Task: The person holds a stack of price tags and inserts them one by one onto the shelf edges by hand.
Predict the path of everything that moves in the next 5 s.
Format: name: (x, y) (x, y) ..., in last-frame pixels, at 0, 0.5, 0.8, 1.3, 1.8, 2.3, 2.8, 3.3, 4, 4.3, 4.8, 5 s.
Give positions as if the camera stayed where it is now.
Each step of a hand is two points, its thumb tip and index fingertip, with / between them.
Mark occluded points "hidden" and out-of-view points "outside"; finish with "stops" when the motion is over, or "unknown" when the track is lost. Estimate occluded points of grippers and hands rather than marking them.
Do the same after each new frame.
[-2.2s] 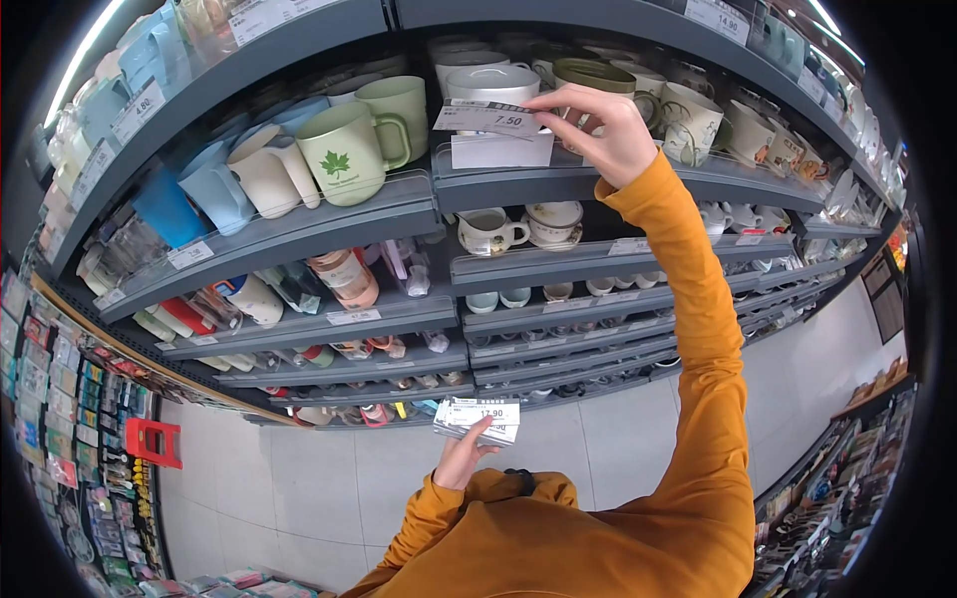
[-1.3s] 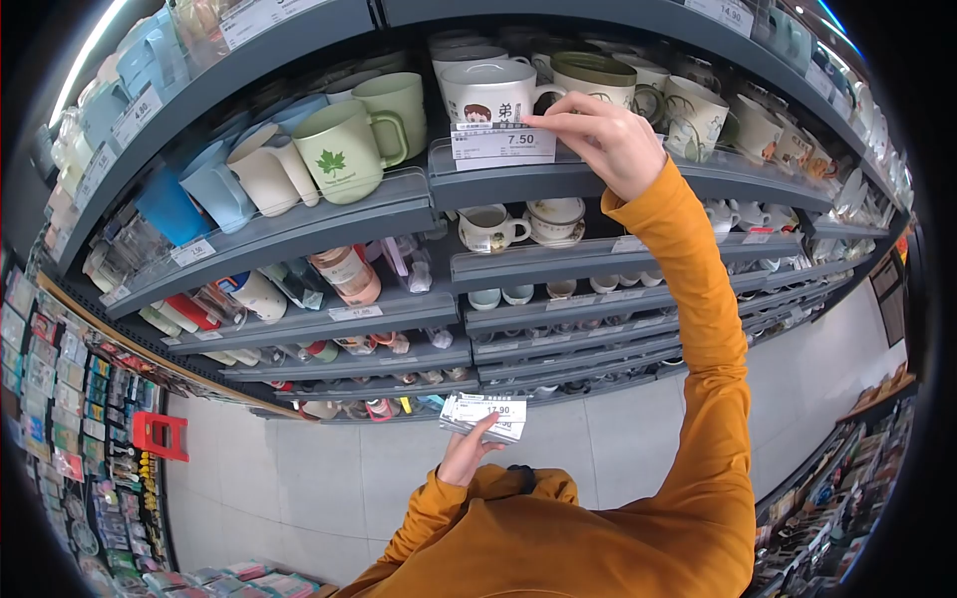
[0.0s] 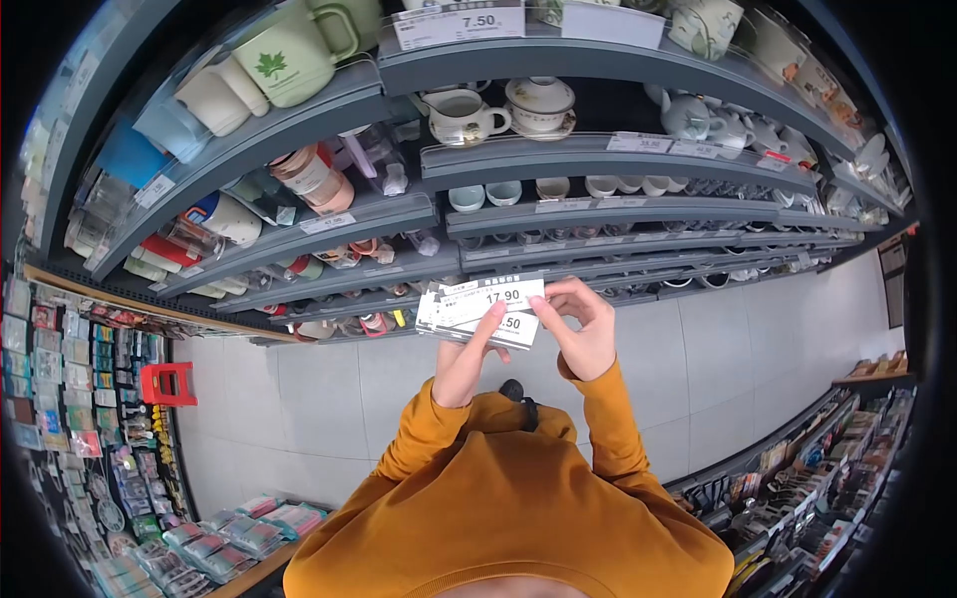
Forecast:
stack of white price tags: (476, 318) (517, 326) (518, 329) (492, 335) (441, 343) (341, 357) (218, 376) (191, 392) (236, 416) (272, 433) (281, 445) (284, 449)
17.90 price tag: (492, 295) (551, 294) (559, 296) (535, 298) (483, 300) (365, 317) (230, 346) (196, 371) (246, 393) (283, 407) (291, 417) (295, 419)
6.50 price tag: (492, 320) (540, 323) (545, 321) (522, 323) (470, 325) (359, 346) (225, 368) (195, 385) (243, 407) (281, 425) (293, 436) (296, 440)
left hand: (498, 310)/(505, 298) (534, 318)/(541, 303) (540, 320)/(544, 307) (516, 321)/(520, 313) (463, 324)/(468, 316) (351, 344)/(364, 333) (220, 369)/(231, 361) (190, 384)/(198, 377) (236, 406)/(244, 395) (275, 424)/(283, 412) (285, 433)/(292, 422) (289, 438)/(296, 426)
right hand: (536, 306)/(540, 297) (587, 312)/(588, 313) (593, 315)/(595, 314) (570, 321)/(573, 320) (518, 320)/(525, 315) (393, 330)/(401, 330) (243, 364)/(251, 367) (206, 384)/(213, 385) (267, 412)/(273, 412) (305, 424)/(313, 426) (314, 432)/(323, 435) (321, 435)/(330, 437)

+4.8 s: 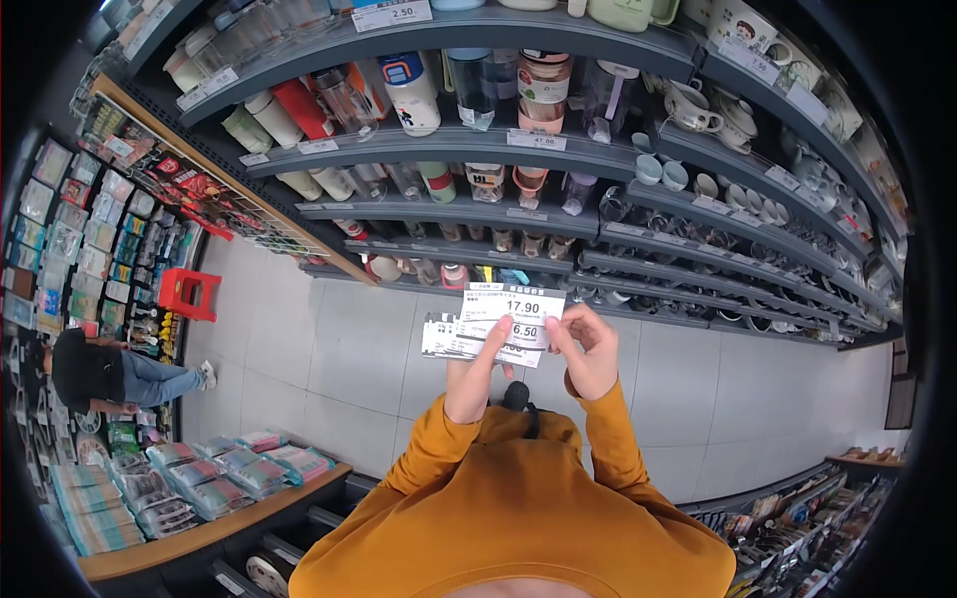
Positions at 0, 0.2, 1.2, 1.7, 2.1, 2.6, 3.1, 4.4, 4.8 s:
stack of white price tags: (481, 341) (487, 345) (512, 347) (515, 344) (518, 341) (517, 339) (516, 338) (454, 321) (407, 295)
17.90 price tag: (514, 305) (520, 308) (541, 311) (546, 310) (547, 307) (545, 306) (546, 306) (501, 296) (461, 270)
6.50 price tag: (507, 330) (514, 335) (538, 336) (543, 334) (547, 332) (546, 330) (545, 327) (486, 319) (422, 298)
left hand: (502, 323)/(506, 314) (511, 328)/(512, 319) (534, 330)/(535, 322) unknown
right hand: (548, 325)/(553, 332) (555, 330)/(560, 336) (577, 333)/(580, 338) (583, 332)/(585, 337) (584, 327)/(586, 330) (584, 325)/(587, 329) (584, 324)/(586, 330) (519, 307)/(524, 308) (469, 267)/(477, 263)

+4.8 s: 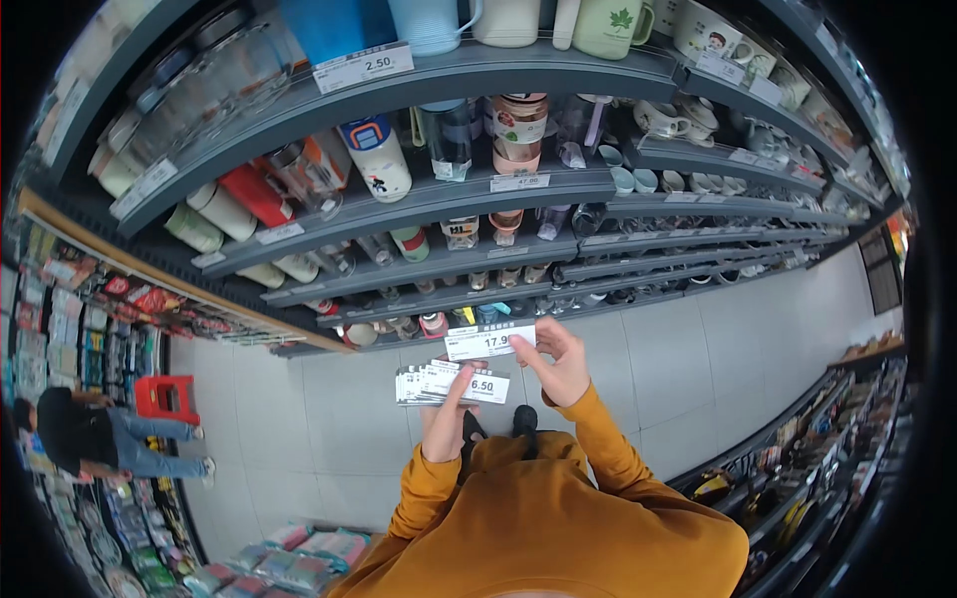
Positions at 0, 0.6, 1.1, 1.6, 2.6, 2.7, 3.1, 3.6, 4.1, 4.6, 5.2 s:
stack of white price tags: (452, 386) (475, 348) (678, 375) (744, 349) (712, 224) (714, 222) (712, 228) (689, 254) (684, 289) (704, 373) (667, 425)
17.90 price tag: (490, 341) (551, 341) (700, 370) (754, 340) (707, 138) (707, 138) (707, 150) stops
6.50 price tag: (468, 384) (492, 343) (687, 379) (752, 349) (715, 217) (718, 214) (715, 220) (695, 241) (693, 269) (723, 353) (683, 398)
3.50 price tag: hidden hidden hidden hidden hidden hidden hidden (696, 258) (694, 290) (713, 373) (678, 423)
left hand: (467, 372)/(462, 355) (486, 346)/(487, 318) (691, 378)/(688, 360) (752, 354)/(750, 341) (720, 225)/(708, 209) (723, 223)/(711, 207) (721, 227)/(707, 214) (698, 249)/(689, 243) (692, 288)/(683, 272) (714, 371)/(707, 361) (678, 426)/(673, 407)
right hand: (515, 344)/(519, 335) (575, 352)/(586, 336) (723, 387)/(730, 376) (775, 354)/(773, 341) (739, 140)/(731, 136) (741, 140)/(732, 137) (740, 151)/(732, 141) (712, 247)/(710, 246) (711, 274)/(711, 275) (739, 364)/(738, 366) (699, 407)/(699, 411)

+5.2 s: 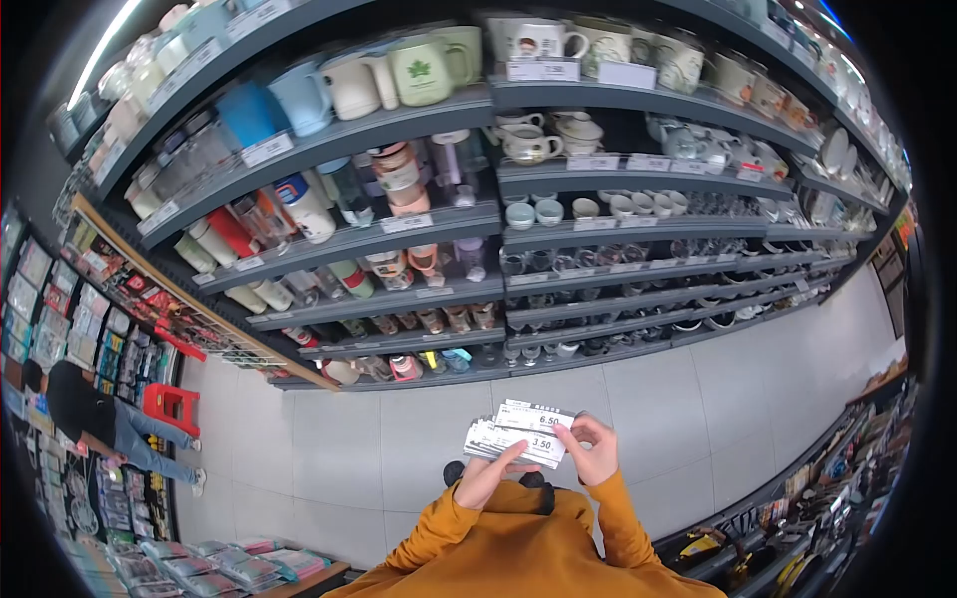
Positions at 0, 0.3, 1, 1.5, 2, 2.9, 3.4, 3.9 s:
stack of white price tags: (513, 444) (445, 432) (326, 403) (325, 396) (318, 410) (322, 430) stops
6.50 price tag: (535, 417) (466, 401) (346, 366) (345, 357) (338, 358) (339, 381) (341, 384) (335, 389)
3.50 price tag: (528, 444) (458, 430) (336, 399) (335, 395) (327, 408) (331, 429) stops
left hand: (523, 446)/(527, 427) (451, 435)/(457, 413) (322, 408)/(333, 387) (319, 397)/(334, 379) (311, 409)/(328, 395) (315, 425)/(332, 412) (319, 430)/(336, 415) (320, 432)/(335, 418)
right hand: (558, 430)/(563, 435) (487, 414)/(494, 421) (361, 382)/(369, 387) (360, 372)/(364, 377) (356, 367)/(357, 371) (356, 390)/(357, 394) (356, 394)/(358, 398) (351, 398)/(353, 402)

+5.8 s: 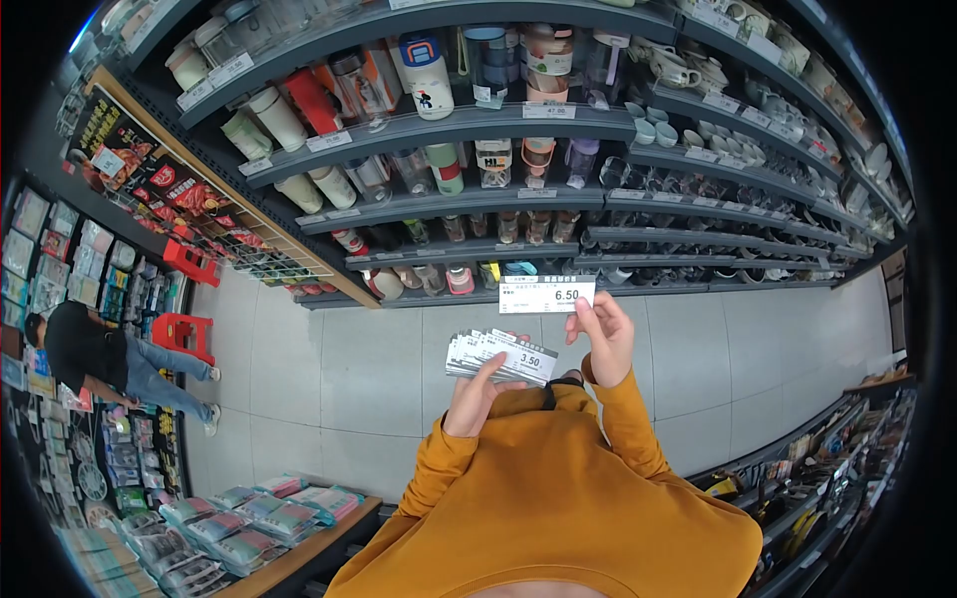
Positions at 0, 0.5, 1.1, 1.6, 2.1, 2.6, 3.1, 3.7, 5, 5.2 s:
stack of white price tags: (501, 357) (507, 358) (644, 353) (776, 379) (797, 330) (787, 241) (786, 224) (787, 226) (793, 206) (794, 206)
6.50 price tag: hidden (553, 298) (689, 332) (795, 367) (807, 336) (801, 231) (773, 167) (760, 163) stops
3.50 price tag: (517, 357) (522, 358) (654, 357) (781, 386) (802, 337) (792, 245) (789, 224) (789, 224) (795, 200) (796, 201)
left hand: (501, 356)/(509, 335) (506, 355)/(517, 339) (647, 349)/(647, 337) (781, 376)/(780, 373) (802, 328)/(800, 329) (790, 236)/(788, 237) (787, 219)/(782, 215) (788, 222)/(781, 219) (796, 201)/(788, 199) (797, 205)/(791, 201)

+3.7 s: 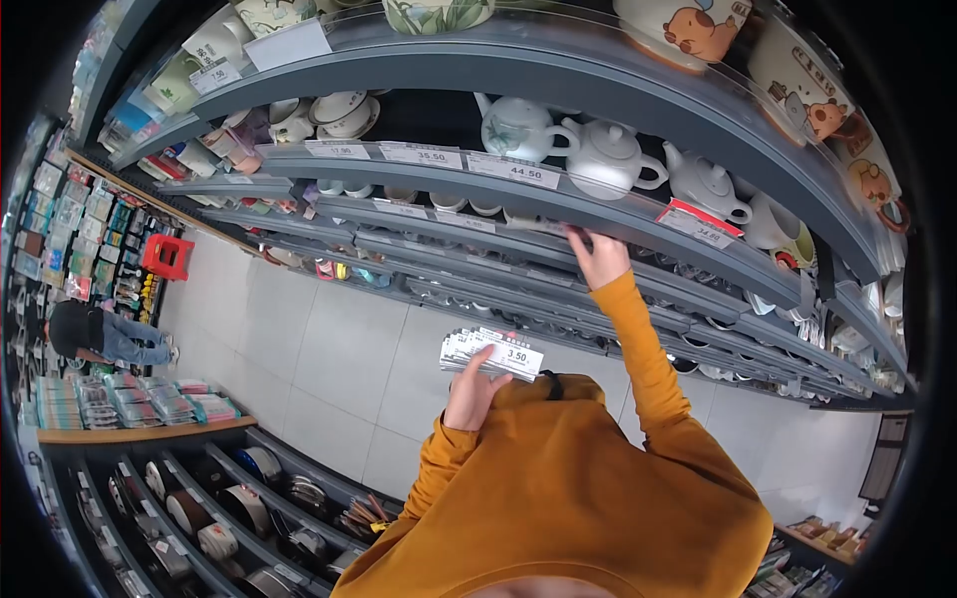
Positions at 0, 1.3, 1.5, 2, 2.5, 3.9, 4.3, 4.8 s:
stack of white price tags: (492, 354) (493, 329) (487, 332) (420, 353) (366, 375) (606, 512) (609, 456) (600, 383)
3.50 price tag: (505, 353) (520, 320) (515, 323) (462, 338) (429, 349) (664, 491) (665, 422) (678, 314)
left hand: (487, 351)/(496, 337) (501, 323)/(506, 311) (492, 332)/(502, 318) (424, 354)/(441, 336) (368, 378)/(385, 364) (613, 520)/(623, 505) (619, 460)/(626, 447) (614, 383)/(618, 372)
right hand: (571, 235)/(573, 226) (552, 330)/(556, 338) (549, 333)/(550, 342) (492, 353)/(487, 362) (456, 376)/(451, 377) (668, 512)/(678, 498) (674, 442)/(677, 430) (694, 335)/(694, 326)

